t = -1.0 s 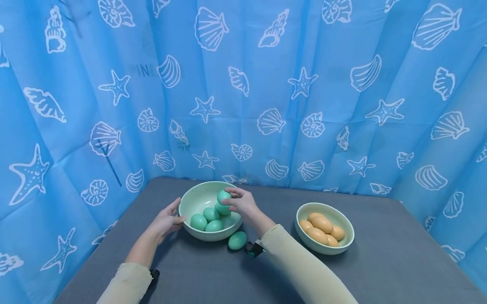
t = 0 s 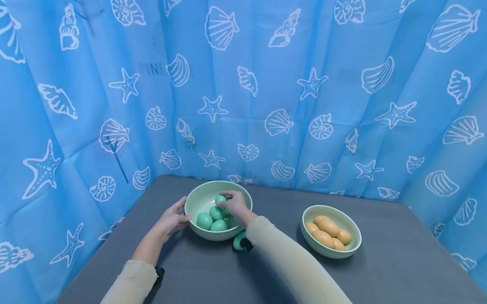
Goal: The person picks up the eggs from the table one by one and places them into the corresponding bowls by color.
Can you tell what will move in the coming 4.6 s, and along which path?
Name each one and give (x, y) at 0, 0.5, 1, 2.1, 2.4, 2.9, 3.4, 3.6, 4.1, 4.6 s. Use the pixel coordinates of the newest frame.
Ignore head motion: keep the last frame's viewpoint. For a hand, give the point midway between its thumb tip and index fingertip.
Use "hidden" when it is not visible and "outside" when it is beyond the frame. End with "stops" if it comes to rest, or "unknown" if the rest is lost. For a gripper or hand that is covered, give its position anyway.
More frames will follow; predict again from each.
green egg: (240, 242) (240, 242) (240, 242) (240, 242) (240, 242) (240, 242) (243, 243) (242, 243) (245, 244) (254, 243)
right hand: (223, 199) (222, 205) (225, 206) (247, 209) (250, 220) (251, 243) (247, 246) (246, 245) (248, 243) (257, 241)

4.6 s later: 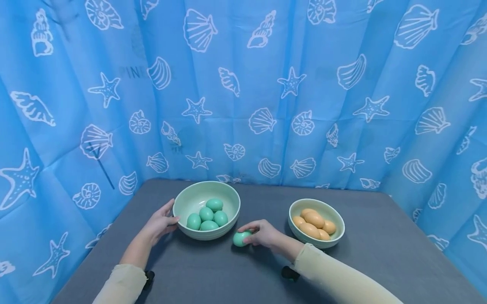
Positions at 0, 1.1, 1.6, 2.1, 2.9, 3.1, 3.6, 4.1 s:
green egg: (242, 239) (231, 214) (218, 210) (212, 212) (207, 216) stops
right hand: (245, 238) (235, 212) (222, 208) (214, 210) (209, 215) stops

